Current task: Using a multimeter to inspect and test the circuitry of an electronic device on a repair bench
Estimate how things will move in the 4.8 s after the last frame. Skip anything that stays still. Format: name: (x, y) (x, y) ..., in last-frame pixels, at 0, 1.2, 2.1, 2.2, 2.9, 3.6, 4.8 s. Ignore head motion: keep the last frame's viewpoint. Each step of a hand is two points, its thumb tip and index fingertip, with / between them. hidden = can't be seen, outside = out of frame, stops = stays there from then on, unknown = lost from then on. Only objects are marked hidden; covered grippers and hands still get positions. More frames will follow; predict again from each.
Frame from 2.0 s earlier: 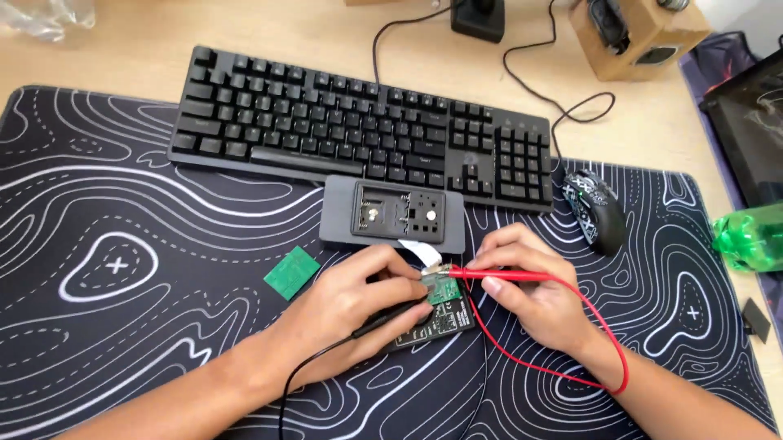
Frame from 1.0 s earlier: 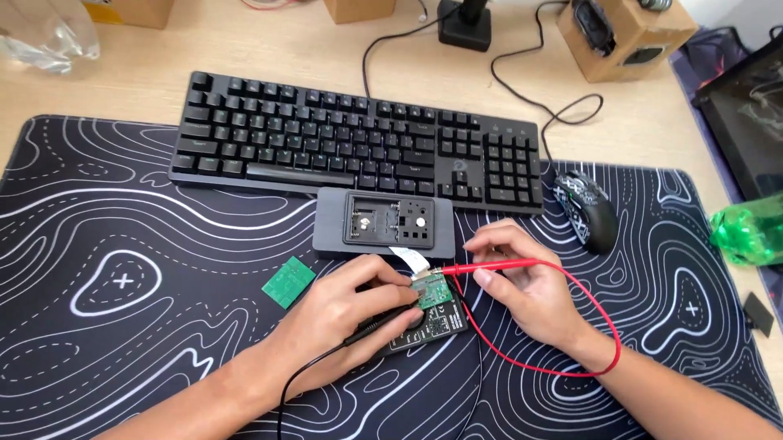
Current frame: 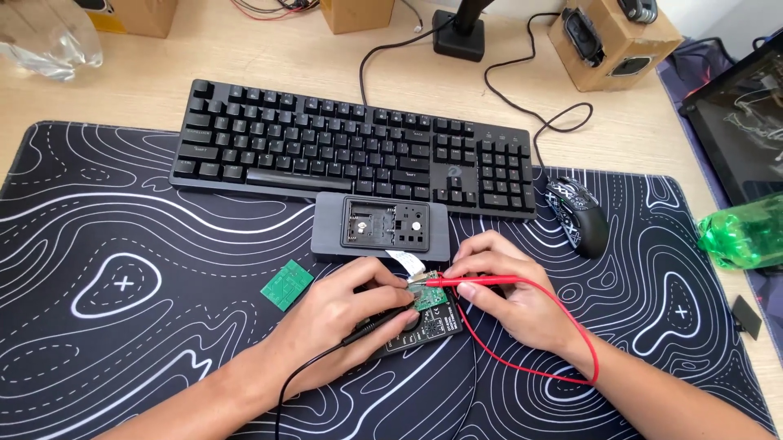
right hand: (461, 284)/(447, 277) (458, 284)/(445, 277) (465, 281)/(455, 271) (462, 281)/(452, 273) (462, 279)/(453, 271) (469, 275)/(463, 267) (476, 280)/(470, 274)

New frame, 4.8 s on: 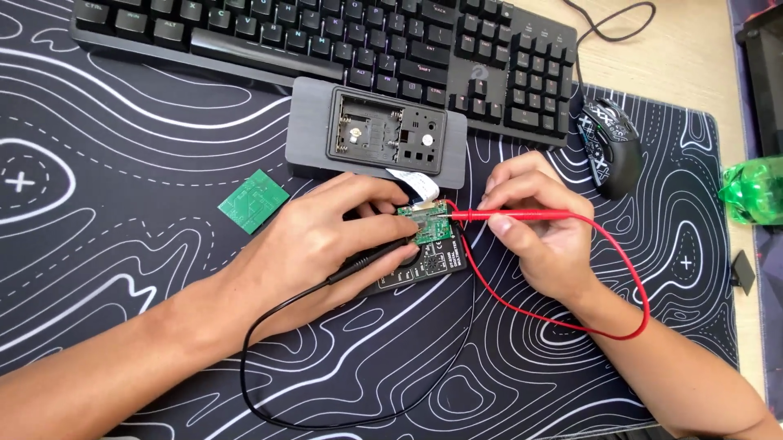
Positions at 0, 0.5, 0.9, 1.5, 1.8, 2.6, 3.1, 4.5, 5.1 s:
red multimeter probe: (505, 215) (504, 220) (504, 234) (509, 230) (505, 234) (511, 229) (509, 233) (514, 228) (510, 233)
right hand: (495, 215)/(484, 207) (492, 216)/(482, 209) (489, 230)/(469, 218) (491, 224)/(463, 220) (484, 229)/(459, 221) (497, 220)/(465, 218) (491, 225)/(460, 221) (496, 221)/(466, 216) (489, 226)/(461, 220)

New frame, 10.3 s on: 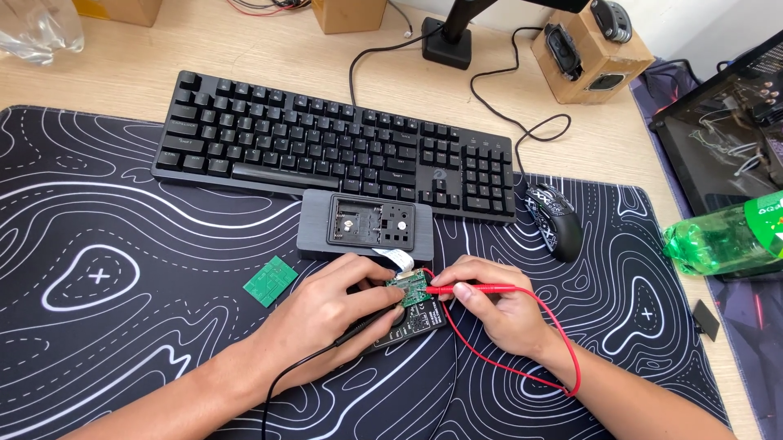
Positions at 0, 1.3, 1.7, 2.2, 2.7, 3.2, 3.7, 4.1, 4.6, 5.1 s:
right hand: (457, 284)/(436, 285) (453, 284)/(439, 281) (451, 284)/(439, 281) (452, 283)/(438, 281) (453, 281)/(439, 277) (453, 277)/(439, 271) (451, 281)/(436, 277) (453, 278)/(438, 272) (453, 280)/(437, 272) (457, 272)/(442, 267)

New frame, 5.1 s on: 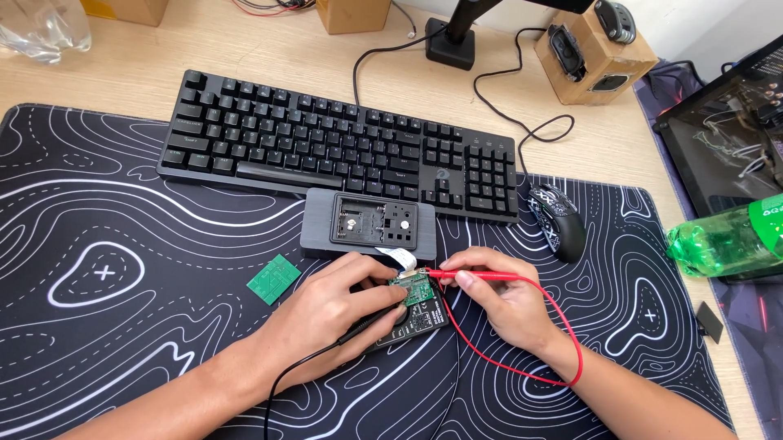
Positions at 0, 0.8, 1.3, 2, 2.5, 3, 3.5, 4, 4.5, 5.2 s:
right hand: (460, 272)/(445, 267) (458, 275)/(443, 269) (461, 272)/(446, 269) (455, 280)/(438, 275) (460, 274)/(446, 270) (454, 279)/(439, 275) (459, 272)/(445, 270) (453, 277)/(441, 272) (446, 286)/(434, 277) (446, 281)/(439, 276)

